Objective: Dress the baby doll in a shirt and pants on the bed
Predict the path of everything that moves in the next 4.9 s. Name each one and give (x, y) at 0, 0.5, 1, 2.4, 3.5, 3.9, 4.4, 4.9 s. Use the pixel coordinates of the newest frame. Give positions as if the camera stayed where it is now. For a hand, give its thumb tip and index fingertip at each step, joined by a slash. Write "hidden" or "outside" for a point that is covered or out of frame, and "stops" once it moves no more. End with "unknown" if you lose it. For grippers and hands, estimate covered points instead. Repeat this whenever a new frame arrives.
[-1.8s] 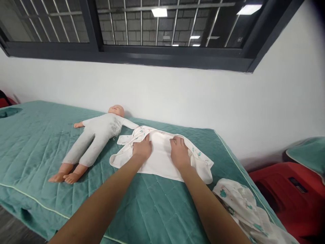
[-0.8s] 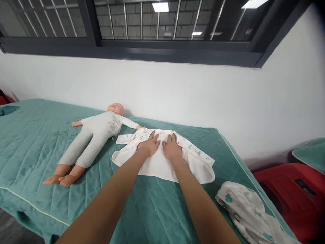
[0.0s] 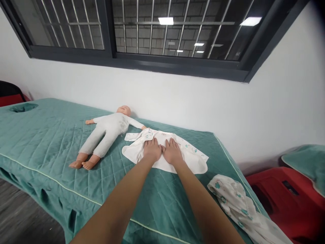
left hand: (160, 144)/(157, 138) (142, 150)/(143, 143) (138, 137)/(137, 133) (153, 160)/(154, 156) (140, 151)/(144, 148) (142, 154)/(147, 153) stops
right hand: (163, 146)/(167, 140) (161, 158)/(164, 149) (147, 136)/(150, 134) unknown

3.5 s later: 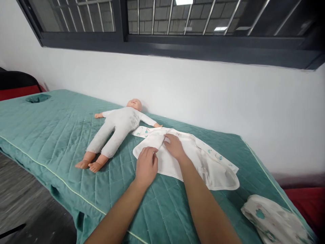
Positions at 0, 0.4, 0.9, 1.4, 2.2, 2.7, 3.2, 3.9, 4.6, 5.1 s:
baby doll: (122, 121) (122, 121) (122, 121) (122, 121) (122, 121) (122, 121) (122, 121) (126, 119) (193, 148) (195, 150)
white printed baby shirt: (182, 155) (178, 155) (180, 157) (175, 155) (178, 151) stops
left hand: (153, 155)/(158, 152) (156, 159)/(161, 158) (155, 159)/(160, 159) (155, 157)/(159, 158) (151, 158)/(157, 156) (128, 168)/(135, 167) (97, 129)/(98, 124) (114, 112)/(122, 118) (186, 147)/(186, 143) (167, 139)/(167, 140)
right hand: (167, 141)/(164, 136) (211, 150)/(212, 147) (233, 150)/(234, 145) (210, 146)/(209, 144) (174, 166)/(173, 154) (186, 176)/(188, 181) (170, 154)/(171, 156) (131, 101)/(144, 102) (198, 123)/(206, 124) (198, 116)/(198, 117)

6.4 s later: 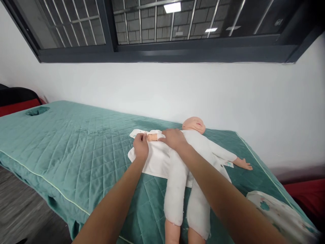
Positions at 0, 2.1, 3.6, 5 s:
baby doll: (194, 149) (177, 154) (175, 141) (167, 138)
white printed baby shirt: (155, 159) (197, 170) (162, 142) (203, 161)
left hand: (146, 134)/(147, 137) (182, 138)/(181, 141) (209, 148)/(212, 145) (197, 146)/(199, 143)
right hand: (159, 138)/(164, 137) (191, 148)/(191, 137) (191, 155)/(184, 147) (249, 148)/(254, 154)

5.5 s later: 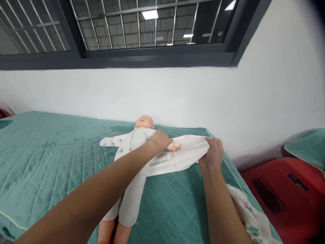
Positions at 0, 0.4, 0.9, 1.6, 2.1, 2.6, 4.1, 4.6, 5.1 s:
baby doll: (139, 140) (140, 141) (141, 141) (136, 157) stops
white printed baby shirt: (175, 157) (174, 157) (168, 161) (155, 146) (137, 153) (135, 151) (135, 151) (160, 164) (149, 172)
white printed baby pants: (251, 218) (251, 218) (251, 218) (251, 218) (251, 218) (251, 218) (251, 218) (242, 224) (243, 226)
left hand: (166, 146)/(167, 144) (166, 147)/(167, 145) (170, 149)/(169, 142) (153, 142)/(159, 133) (129, 134)/(135, 130) (116, 176)/(119, 162) (87, 163)/(90, 168) (102, 151)/(104, 142) (97, 147)/(100, 145)
right hand: (207, 138)/(213, 145) (204, 135)/(210, 142) (186, 132)/(188, 137) (138, 158)/(136, 150) (146, 150)/(143, 143) (148, 167)/(152, 150) (181, 178)/(183, 181) (239, 211)/(242, 198) (250, 229)/(258, 219)

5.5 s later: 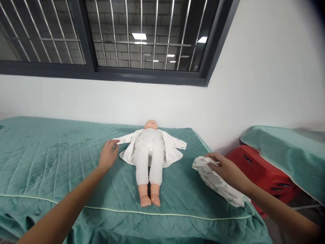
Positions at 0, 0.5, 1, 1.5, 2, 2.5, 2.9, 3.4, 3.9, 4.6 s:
white printed baby pants: (217, 180) (175, 194) (153, 199) (133, 201) (148, 187) (144, 181) (150, 173) (154, 174) (153, 179) (151, 209)
left hand: (118, 144)/(122, 141) (171, 141)/(169, 136) (139, 100)/(134, 105) (154, 153)/(153, 141) (151, 146)/(157, 143) (152, 145)/(158, 144) (146, 146)/(152, 142) (150, 172)/(159, 161) (158, 167)/(164, 162) (164, 192)/(163, 191)
right hand: (207, 162)/(204, 157) (179, 131)/(171, 131) (200, 135)/(210, 145) (168, 125)/(175, 134) (163, 132)/(166, 139) (154, 147)/(151, 152) (162, 142)/(157, 144) (160, 141)/(153, 139) (164, 148)/(158, 142) (160, 196)/(157, 189)

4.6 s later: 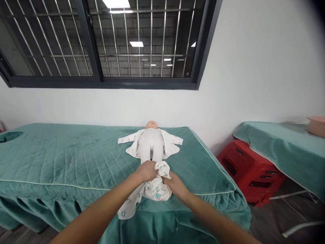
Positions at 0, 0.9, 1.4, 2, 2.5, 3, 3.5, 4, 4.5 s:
white printed baby pants: (153, 188) (149, 172) (149, 165) (146, 163) (149, 162) (149, 162) (149, 159) stops
left hand: (163, 174)/(162, 174) (158, 150)/(159, 154) (151, 147)/(151, 148) (141, 148)/(141, 149) (148, 149)/(149, 146) (148, 149)/(149, 148) (145, 140)/(145, 143) (153, 148)/(153, 149) (148, 143)/(151, 144)
right hand: (160, 177)/(157, 174) (167, 156)/(165, 153) (163, 153)/(165, 147) (142, 152)/(143, 153) (150, 142)/(151, 143) (151, 141)/(152, 142) (149, 145)/(146, 143) (151, 140)/(149, 143) (150, 146)/(147, 145)

